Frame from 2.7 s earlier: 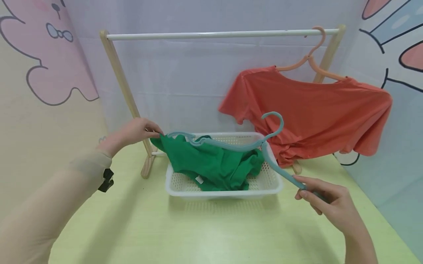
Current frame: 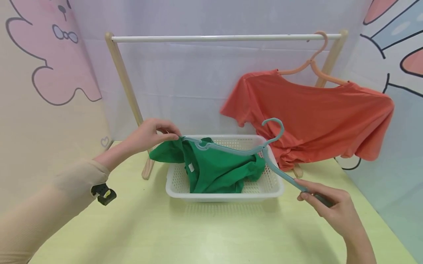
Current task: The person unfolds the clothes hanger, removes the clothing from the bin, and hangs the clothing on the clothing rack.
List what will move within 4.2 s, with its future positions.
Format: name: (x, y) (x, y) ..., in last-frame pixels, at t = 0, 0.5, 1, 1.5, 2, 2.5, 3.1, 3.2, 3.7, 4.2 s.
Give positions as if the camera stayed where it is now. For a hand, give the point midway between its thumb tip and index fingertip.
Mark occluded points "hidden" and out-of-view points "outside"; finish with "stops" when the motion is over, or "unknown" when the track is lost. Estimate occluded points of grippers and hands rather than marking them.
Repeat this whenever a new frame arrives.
teal folding clothes hanger: (264, 147) (245, 148) (237, 147) (229, 149) (238, 143) (235, 147) (231, 147) (231, 147) (230, 145) (226, 141)
left hand: (178, 138) (197, 144) (209, 145) (218, 151) (201, 147) (204, 151) (202, 156) (202, 156) (204, 153) (202, 148)
right hand: (300, 190) (282, 187) (272, 186) (266, 187) (272, 186) (271, 187) (269, 187) (268, 187) (265, 184) (264, 176)

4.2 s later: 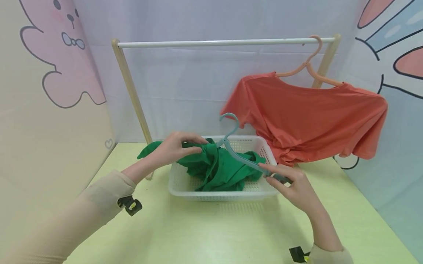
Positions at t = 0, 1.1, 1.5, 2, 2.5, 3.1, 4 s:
green t-shirt: (215, 165) (202, 156) (197, 149) (197, 148) (198, 150) (199, 151) (206, 149)
teal folding clothes hanger: (225, 140) (209, 115) (207, 105) (202, 101) (198, 103) (196, 106) (191, 109)
left hand: (203, 147) (190, 125) (188, 115) (185, 111) (181, 114) (180, 117) (175, 121)
right hand: (263, 174) (217, 172) (205, 176) (208, 181) (218, 179) (232, 175) (260, 155)

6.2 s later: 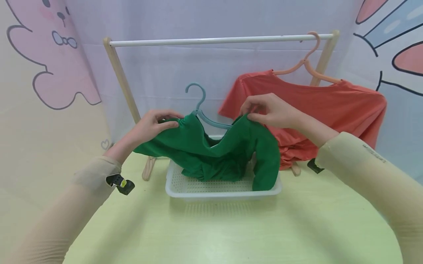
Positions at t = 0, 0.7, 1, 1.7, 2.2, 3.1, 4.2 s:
teal folding clothes hanger: (198, 111) (197, 107) (196, 105) (201, 104) (201, 105) (202, 107) (206, 108)
right hand: (243, 115) (231, 118) (237, 121) (237, 119) (236, 119) (245, 122) (248, 123)

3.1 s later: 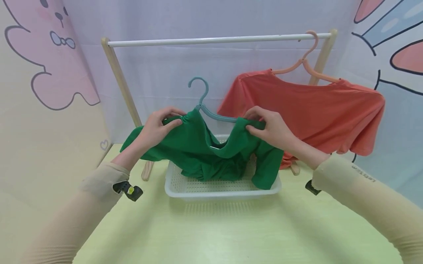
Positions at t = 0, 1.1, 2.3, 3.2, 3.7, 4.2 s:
green t-shirt: (210, 155) (210, 157) (213, 148) (215, 146) stops
teal folding clothes hanger: (200, 106) (205, 108) (219, 99) (222, 96) (224, 93) (226, 94)
left hand: (182, 117) (186, 120) (170, 117) (164, 114) (146, 101) (122, 81)
right hand: (244, 122) (247, 123) (261, 115) (266, 111) stops

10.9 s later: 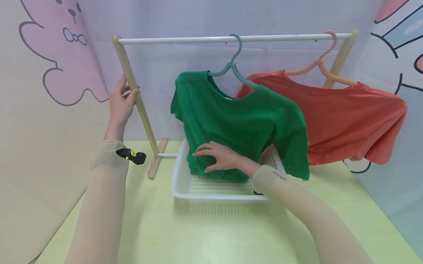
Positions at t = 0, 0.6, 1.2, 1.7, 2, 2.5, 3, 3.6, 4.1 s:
green t-shirt: (235, 129) (240, 129) (239, 128) (238, 128) (240, 129) (241, 130) (241, 128) (238, 121) (239, 115)
right hand: (197, 164) (208, 167) (211, 159) (209, 161) (211, 170) (213, 174) (216, 163) (220, 139) (218, 118)

